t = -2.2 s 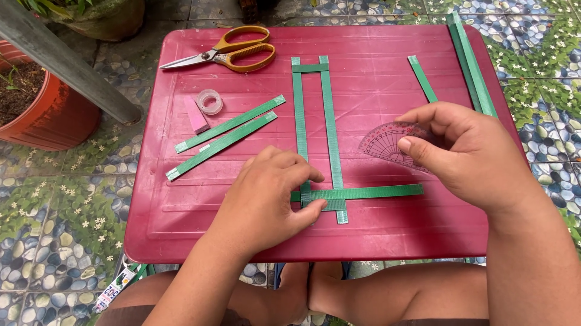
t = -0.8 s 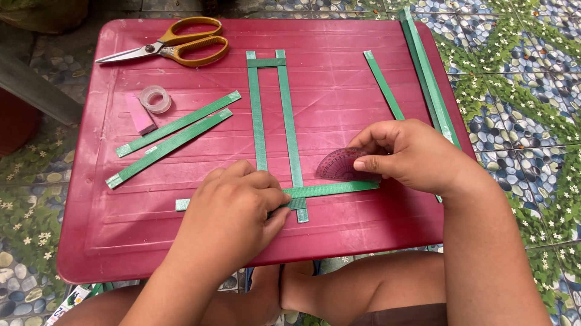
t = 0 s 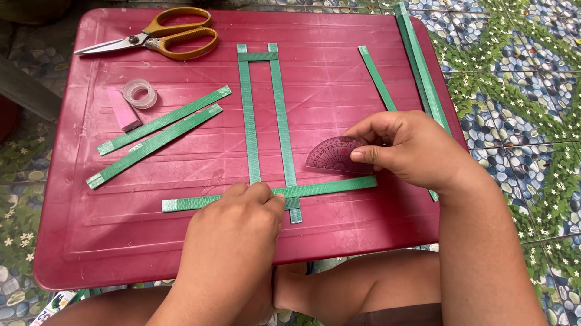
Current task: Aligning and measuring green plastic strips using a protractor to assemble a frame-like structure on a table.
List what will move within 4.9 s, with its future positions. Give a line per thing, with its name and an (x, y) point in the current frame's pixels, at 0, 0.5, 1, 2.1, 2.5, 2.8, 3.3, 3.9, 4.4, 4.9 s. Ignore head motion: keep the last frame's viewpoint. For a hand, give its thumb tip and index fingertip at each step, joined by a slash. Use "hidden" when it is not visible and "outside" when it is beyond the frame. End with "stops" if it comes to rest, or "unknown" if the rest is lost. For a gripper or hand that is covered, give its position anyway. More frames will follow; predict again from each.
transparent semicircular protractor: (340, 156) (341, 171) (340, 173) (343, 175) (342, 174) (343, 172) (342, 171) (341, 172) (335, 172) (321, 166)
left hand: (263, 224)/(264, 227) (266, 220)/(266, 225) (264, 219)/(265, 225) (268, 218)/(266, 225) (266, 217)/(266, 224) (267, 217)/(266, 224) (265, 220)/(265, 226) (267, 217)/(267, 223) (267, 217)/(267, 224) (286, 236)/(281, 203)
right hand: (353, 156)/(345, 139) (351, 170)/(342, 158) (350, 172)/(342, 160) (350, 173)/(341, 160) (350, 172)/(341, 159) (350, 171)/(341, 159) (350, 169)/(341, 158) (349, 171)/(339, 157) (341, 171)/(333, 159) (335, 162)/(330, 154)

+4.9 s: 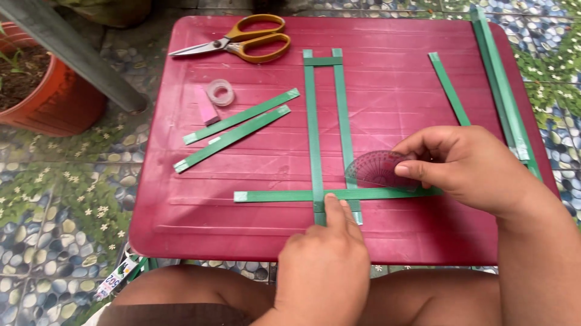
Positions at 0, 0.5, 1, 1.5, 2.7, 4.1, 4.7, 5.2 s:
transparent semicircular protractor: (382, 172) (264, 186) stops
left hand: (343, 237)/(340, 205) (345, 253)/(336, 211) (345, 253)/(338, 225) (342, 249)/(336, 220) (337, 244)/(332, 220) (340, 249)/(334, 225) (342, 250)/(335, 228) (344, 249)/(336, 230)
right hand: (399, 170)/(393, 161) (273, 185)/(266, 172) (273, 185)/(266, 168) (273, 185)/(265, 167) (271, 182)/(265, 167) stops

